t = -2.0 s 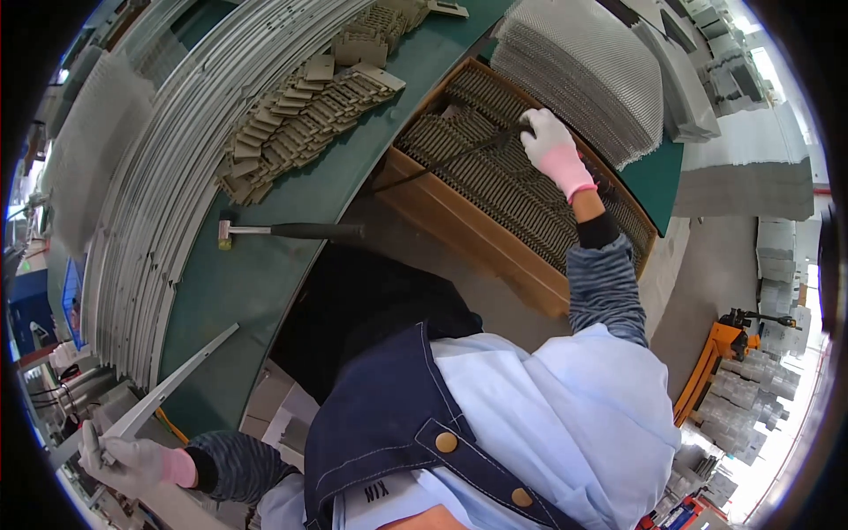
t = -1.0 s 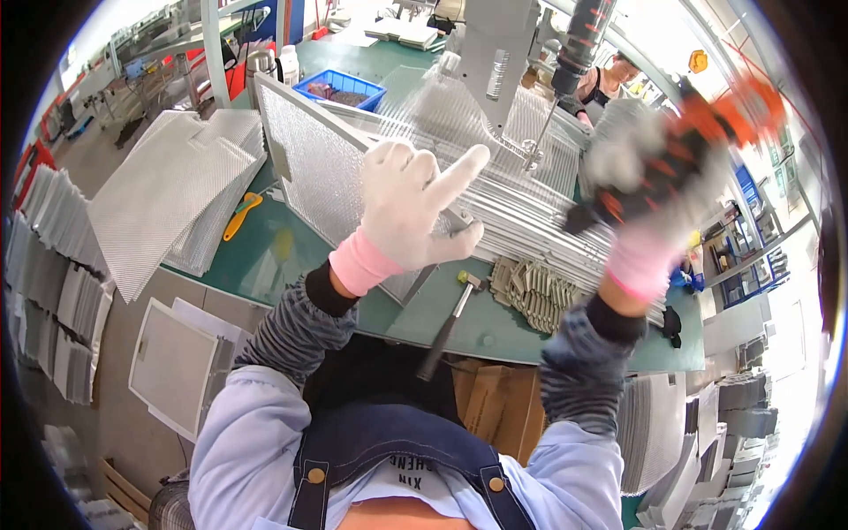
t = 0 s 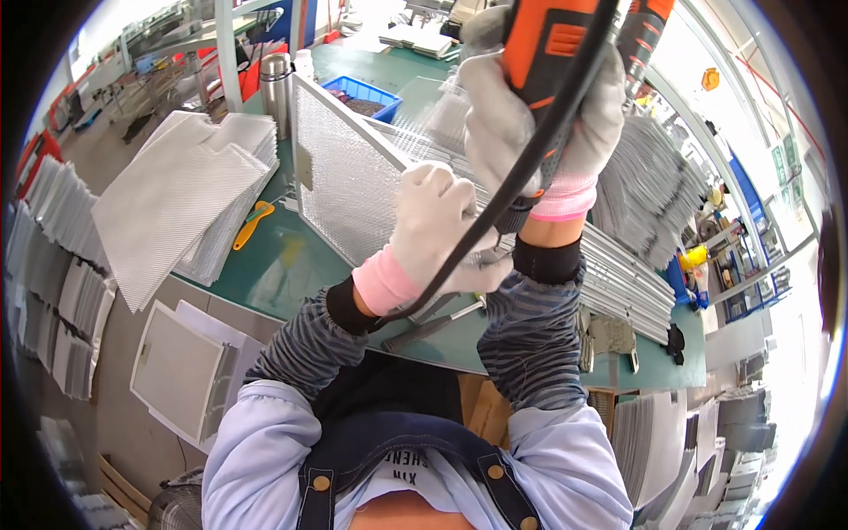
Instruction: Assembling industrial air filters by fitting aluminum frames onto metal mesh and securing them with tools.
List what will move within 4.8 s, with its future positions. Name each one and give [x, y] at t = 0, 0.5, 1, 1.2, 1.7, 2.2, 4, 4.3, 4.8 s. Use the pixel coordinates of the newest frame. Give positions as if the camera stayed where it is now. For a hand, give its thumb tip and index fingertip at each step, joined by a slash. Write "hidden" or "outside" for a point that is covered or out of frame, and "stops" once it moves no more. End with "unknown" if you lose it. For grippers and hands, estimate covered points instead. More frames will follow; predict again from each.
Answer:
orange and black corded drill: [546, 79] [485, 54] [732, 370] [645, 467] [600, 471] [588, 455] stops
framed mesh filter: [358, 179] [343, 175] [341, 196] [306, 234] [332, 349] [334, 328] [440, 349] [439, 351] [433, 357]
electric screwdriver with gray screw feeder: [643, 40] [643, 40] [643, 40] [643, 40] hidden hidden [498, 193] [491, 209] [493, 215]
small mallet with black handle: [431, 325] [431, 325] [431, 325] [431, 325] [431, 325] [481, 305] [505, 330] stops
left hand: [495, 260]/[475, 246] [491, 259]/[481, 238] [473, 304]/[487, 229] [435, 349]/[429, 274] [375, 428]/[380, 409] [231, 319]/[219, 319] [437, 333]/[439, 304] [437, 331]/[442, 308] [445, 331]/[447, 318]
right hand: [626, 54]/[468, 21] [544, 104]/[404, 70] [737, 374]/[734, 348] [641, 462]/[644, 462] [605, 446]/[621, 443] [433, 332]/[441, 303] [660, 265]/[657, 254] [658, 230]/[653, 220] [621, 170]/[607, 160]

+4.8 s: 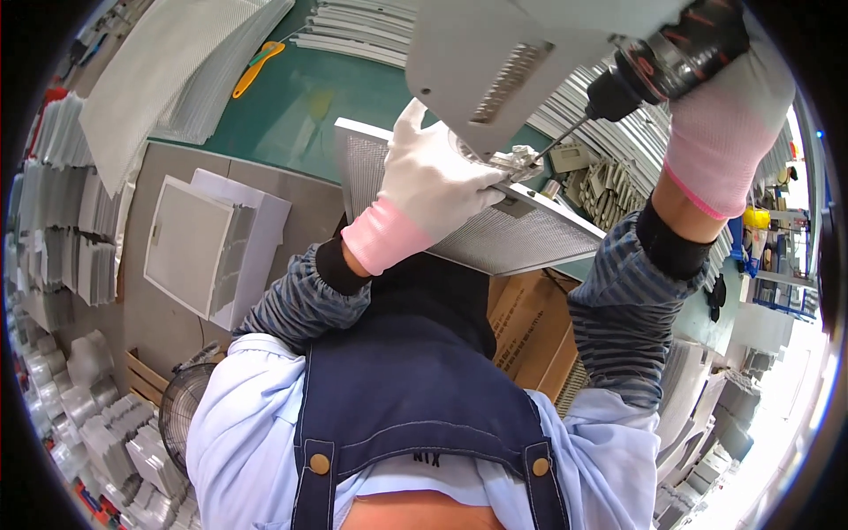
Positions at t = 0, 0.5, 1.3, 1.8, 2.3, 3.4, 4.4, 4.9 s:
framed mesh filter: [470, 228] [460, 220] [445, 233] [417, 197] [431, 137] [398, 117] [170, 248] [178, 240]
electric screwdriver with gray screw feeder: [583, 53] [598, 38] [624, 135] outside hidden hidden hidden hidden
left hand: [492, 195]/[498, 178] [491, 196]/[502, 161] [476, 200]/[481, 149] [327, 210]/[328, 199] [207, 158]/[203, 134] [255, 122]/[274, 104] [192, 298]/[194, 302] [183, 306]/[180, 310]

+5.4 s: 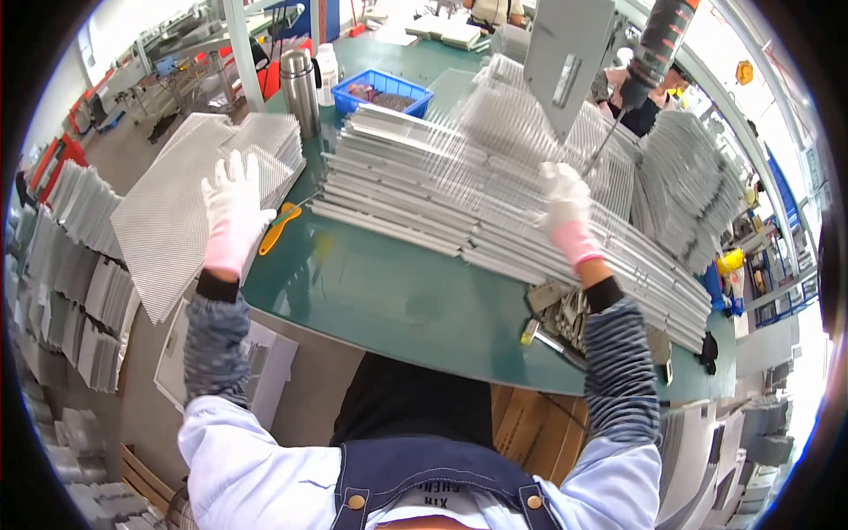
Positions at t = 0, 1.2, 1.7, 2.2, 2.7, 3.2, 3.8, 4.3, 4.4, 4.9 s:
notched metal mesh sheet: [199, 185] [183, 184] hidden [428, 341] [424, 327] [432, 321] [441, 333] [428, 318] stops
notched corrugated mesh sheet: [550, 132] [567, 124] [781, 366] [772, 369] [439, 319] [439, 322] [439, 332] [426, 319] [420, 312] [427, 314]
left hand: [258, 204]/[250, 157] [277, 177]/[281, 157] unknown
right hand: [531, 209]/[547, 167] [629, 182]/[618, 156] [792, 376]/[801, 361] unknown

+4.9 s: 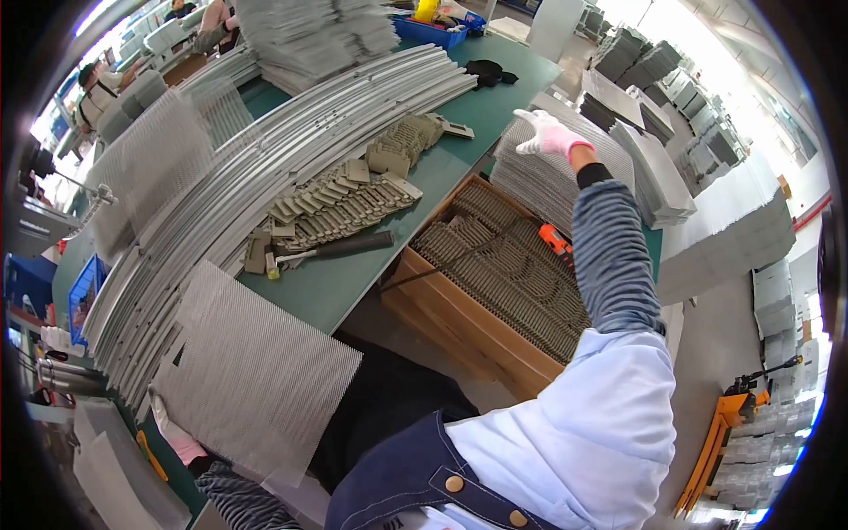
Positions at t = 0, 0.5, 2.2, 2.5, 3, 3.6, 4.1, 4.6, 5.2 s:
notched metal mesh sheet: [576, 143] [567, 144] [252, 376] [250, 384] [261, 387] [212, 393] [295, 442] [307, 420] [312, 420]
olive plastic latch plate: hidden hidden hidden hidden hidden hidden hidden [234, 271] [259, 239]
left hand: [154, 399]/[150, 385] [154, 415]/[156, 404] [164, 400]/[170, 389] [154, 399]/[153, 386] [165, 391]/[158, 375] [118, 419]/[112, 405] [194, 462]/[174, 434] [254, 390]/[252, 386] [265, 370]/[256, 362]
right hand: [520, 148]/[519, 109] [512, 149]/[505, 122] [292, 295]/[281, 282] [286, 309]/[275, 296] [299, 300]/[290, 287] [269, 340]/[256, 322] [305, 307]/[292, 302] [274, 323]/[269, 324] [265, 228]/[254, 228]

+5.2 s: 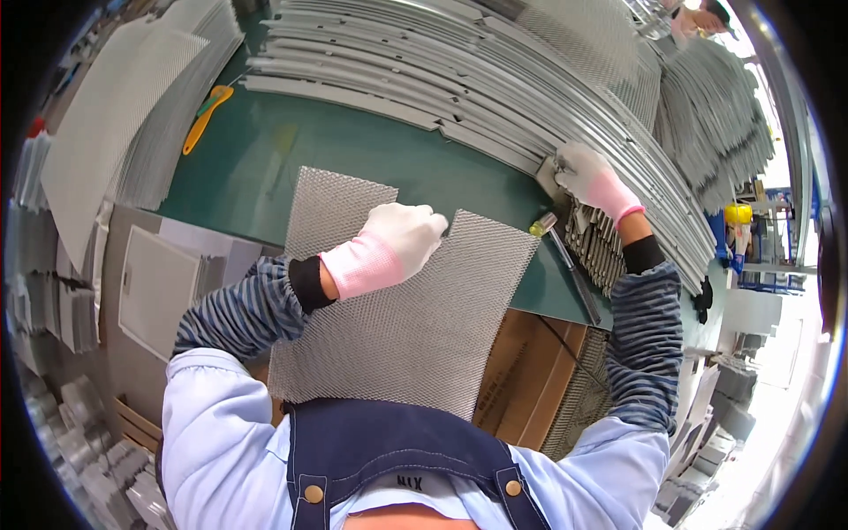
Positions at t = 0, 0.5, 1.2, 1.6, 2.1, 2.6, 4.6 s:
notched metal mesh sheet: [391, 311] [404, 311] [400, 317] [395, 317] [394, 316] [389, 316] [425, 318]
olive plastic latch plate: [551, 175] [552, 121] [454, 188] [438, 182] [429, 204] [419, 213] [428, 227]
left hand: [433, 242]/[435, 226] [438, 242]/[439, 226] [431, 249]/[467, 220] [426, 247]/[460, 219] [381, 213]/[392, 188] [385, 204]/[389, 193] [265, 158]/[287, 163]
right hand: [563, 178]/[557, 163] [534, 150]/[541, 131] [468, 190]/[454, 175] [452, 191]/[444, 180] [445, 206]/[431, 193] [431, 231]/[423, 208] [643, 199]/[640, 191]

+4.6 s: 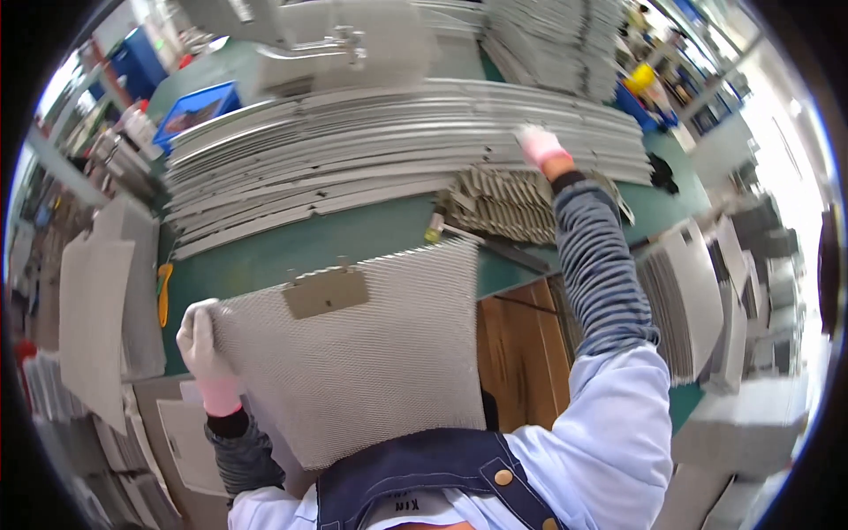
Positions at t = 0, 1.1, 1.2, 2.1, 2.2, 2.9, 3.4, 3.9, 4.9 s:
notched metal mesh sheet: [371, 358] [307, 421] [294, 425] [292, 430] [296, 428] [336, 422] [325, 442] [339, 393] [358, 361]
olive plastic latch plate: [326, 291] [326, 336] [304, 346] [314, 356] [320, 356] [315, 371] [311, 399] [385, 283] [354, 266]
aluminum frame strip: [424, 132] [176, 334] [163, 344] [208, 360] [209, 364] [277, 350] [253, 381] [257, 265] [274, 269]
left hand: [200, 306]/[215, 303] [213, 367]/[204, 323] [196, 365]/[190, 325] [201, 386]/[195, 345] [200, 383]/[189, 337] [163, 390]/[166, 363] [157, 420]/[149, 386] [207, 308]/[186, 262] [275, 381]/[284, 367]
right hand: [521, 140]/[516, 136] [243, 322]/[228, 308] [223, 337]/[214, 325] [305, 340]/[299, 328] [307, 343]/[305, 335] [503, 303]/[450, 284] [510, 313]/[458, 281] [365, 280]/[343, 236] [368, 259]/[375, 252]

